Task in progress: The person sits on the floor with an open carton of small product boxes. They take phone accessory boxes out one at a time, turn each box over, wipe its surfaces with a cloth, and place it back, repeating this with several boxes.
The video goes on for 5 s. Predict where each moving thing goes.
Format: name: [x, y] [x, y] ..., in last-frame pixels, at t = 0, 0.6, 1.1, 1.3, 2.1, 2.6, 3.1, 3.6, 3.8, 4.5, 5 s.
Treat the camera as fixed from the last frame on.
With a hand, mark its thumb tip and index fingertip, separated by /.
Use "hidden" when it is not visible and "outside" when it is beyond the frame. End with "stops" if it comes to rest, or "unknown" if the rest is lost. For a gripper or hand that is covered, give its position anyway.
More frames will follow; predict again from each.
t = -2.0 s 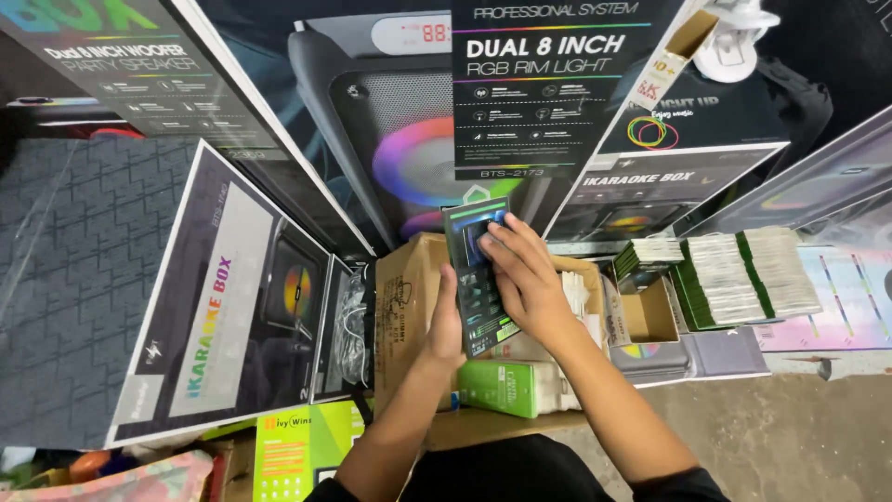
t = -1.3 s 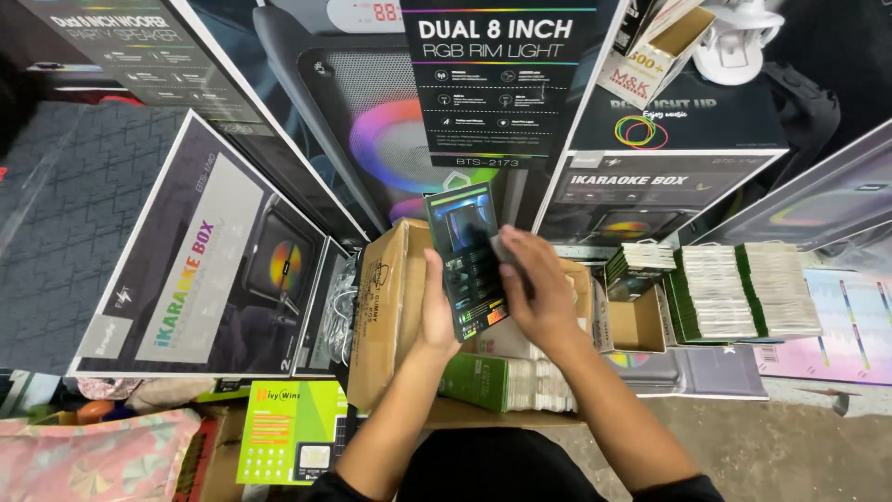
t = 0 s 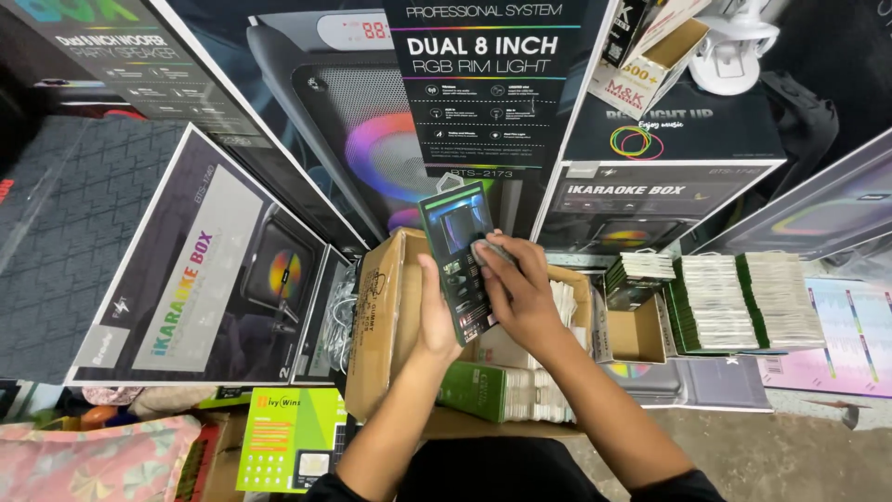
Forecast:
small gray cloth: [499, 252] [525, 249] [509, 264] [506, 266] hidden hidden hidden hidden hidden hidden hidden
left hand: [418, 262]/[480, 249] [412, 254]/[490, 238] [402, 258]/[487, 235] [408, 259]/[485, 234] [416, 258]/[485, 235] [412, 259]/[481, 233] [429, 261]/[479, 241] [408, 251]/[470, 222] [415, 251]/[460, 220] [420, 259]/[466, 227] [417, 256]/[472, 224]
right hand: [488, 270]/[479, 246] [520, 253]/[529, 229] [510, 265]/[507, 257] [504, 273]/[510, 262] [463, 317]/[446, 292] [468, 315]/[448, 284] [500, 283]/[488, 258] [507, 284]/[503, 259] [480, 311]/[473, 289] [468, 321]/[454, 299] [499, 293]/[486, 270]

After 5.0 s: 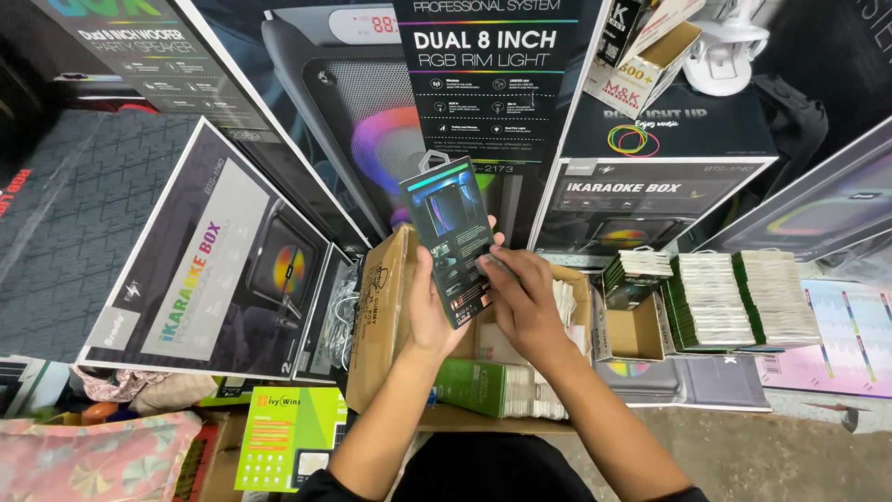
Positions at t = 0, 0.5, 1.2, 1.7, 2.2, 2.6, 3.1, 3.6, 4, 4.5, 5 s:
black and green screen protector box: [450, 241] [441, 206] [418, 129] [365, 140] [375, 143] [402, 149] [413, 180] [423, 197] [422, 199] [425, 195] [413, 180]
small gray cloth: hidden [529, 237] [436, 235] [406, 243] [467, 211] [510, 196] [509, 201] [447, 148] [428, 112] [425, 184] [422, 242]
left hand: [417, 246]/[471, 216] [396, 210]/[462, 181] [370, 146]/[448, 117] [316, 156]/[403, 117] [329, 158]/[411, 116] [353, 157]/[432, 127] [385, 191]/[417, 143] [407, 213]/[413, 150] [410, 216]/[415, 155] [403, 199]/[420, 154] [388, 182]/[409, 144]
right hand: [497, 285]/[484, 260] [521, 250]/[516, 229] [433, 253]/[409, 231] [402, 258]/[377, 241] [460, 227]/[442, 210] [511, 213]/[500, 190] [516, 216]/[507, 192] [461, 159]/[440, 131] [442, 142]/[407, 109] [438, 199]/[398, 163] [421, 277]/[387, 253]

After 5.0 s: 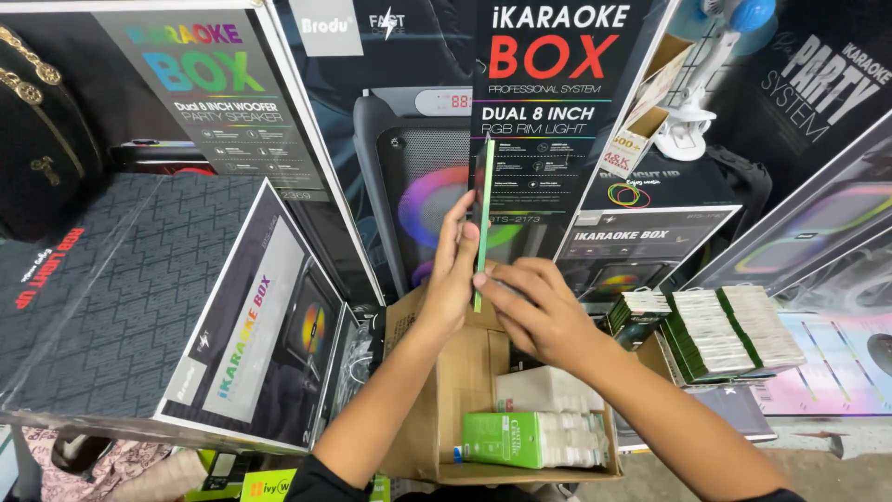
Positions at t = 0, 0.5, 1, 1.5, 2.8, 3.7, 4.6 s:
black and green screen protector box: [482, 223] [465, 225] [473, 238] [488, 245] [492, 266] [475, 242] [466, 253]
small gray cloth: [508, 272] [499, 318] [533, 283] [543, 292] [505, 188] hidden [521, 322]
left hand: [467, 224]/[472, 195] [443, 225]/[466, 206] [434, 234]/[486, 222] [452, 242]/[477, 235] [486, 260]/[497, 241] [460, 241]/[485, 238] [452, 254]/[451, 234]
right hand: [500, 307]/[482, 282] [512, 333]/[491, 316] [537, 271]/[525, 254] [538, 279]/[532, 259] [519, 204]/[510, 180] [483, 301]/[469, 276] [510, 326]/[500, 308]

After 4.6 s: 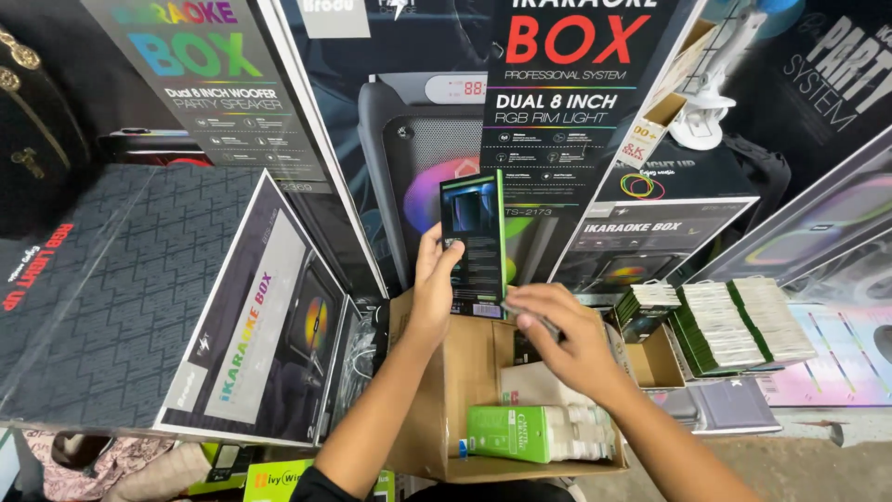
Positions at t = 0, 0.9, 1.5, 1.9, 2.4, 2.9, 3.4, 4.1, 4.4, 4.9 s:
black and green screen protector box: [474, 244] [514, 272] [563, 311] [636, 329] [675, 322] [668, 319] [643, 319] stops
small gray cloth: [532, 317] [540, 328] [584, 358] [656, 355] [699, 351] [683, 344] [653, 351] [646, 340] [642, 337] [640, 334]
left hand: [459, 244]/[458, 223] [504, 311]/[523, 285] [550, 300]/[545, 275] [613, 324]/[606, 315] [653, 320]/[648, 313] [643, 322]/[639, 316] [630, 327]/[620, 321] [640, 312]/[606, 294] [654, 314]/[612, 292] [656, 317]/[611, 297]
right hand: [521, 321]/[511, 302] [544, 307]/[538, 295] [596, 340]/[587, 349] [666, 340]/[655, 333] [702, 338]/[697, 315] [688, 330]/[686, 308] [656, 335]/[664, 316] [644, 328]/[642, 312] [641, 326]/[643, 308] [642, 324]/[649, 299]

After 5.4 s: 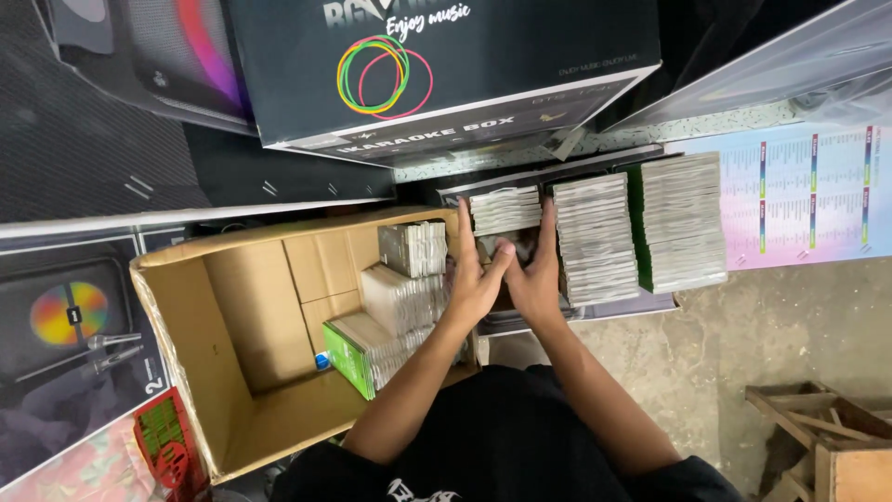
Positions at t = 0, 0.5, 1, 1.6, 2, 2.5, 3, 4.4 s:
small gray cloth: [502, 251] [500, 276] [452, 287] [439, 281] [435, 272] [444, 271] [444, 267] [268, 404]
black and green screen protector box: [393, 247] [393, 247] [393, 247] [393, 247] [393, 247] [379, 239] [380, 242] [152, 357]
left hand: [510, 246]/[459, 201] [461, 278]/[465, 258] [447, 293]/[446, 275] [434, 282]/[447, 276] [421, 278]/[426, 262] [424, 259]/[384, 233] [405, 274]/[388, 255] [112, 376]/[94, 275]
right hand: [502, 244]/[550, 201] [506, 269]/[510, 250] [459, 265]/[438, 256] [445, 272]/[429, 249] [431, 274]/[431, 240] [443, 267]/[439, 245] [440, 268]/[441, 246] [263, 389]/[255, 383]

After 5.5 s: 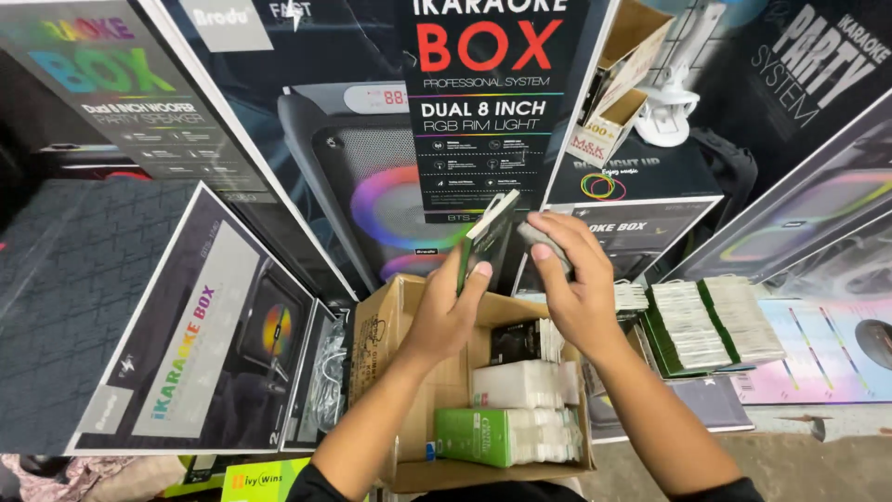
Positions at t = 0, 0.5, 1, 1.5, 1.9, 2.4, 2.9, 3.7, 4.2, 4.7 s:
small gray cloth: [545, 244] [483, 226] [479, 230] [508, 185] [529, 168] [582, 162] [532, 176] [478, 182] [443, 185] [490, 180]
black and green screen protector box: [486, 240] [483, 219] [483, 217] [483, 228] [486, 228] [458, 237] [458, 242] [463, 260] stops
left hand: [484, 263]/[490, 229] [477, 247]/[481, 190] [475, 251]/[481, 196] [481, 250]/[488, 207] [481, 254]/[488, 215] [458, 235]/[459, 204] [423, 211]/[448, 187] [421, 235]/[459, 204] [419, 236]/[471, 212] [412, 232]/[477, 220]
right hand: [537, 248]/[535, 219] [491, 235]/[483, 211] [490, 239]/[477, 214] [513, 216]/[504, 189] [540, 186]/[528, 162] [573, 157]/[575, 127] [529, 187]/[524, 153] [437, 238]/[417, 207] [459, 222]/[441, 185] [501, 199]/[491, 166]

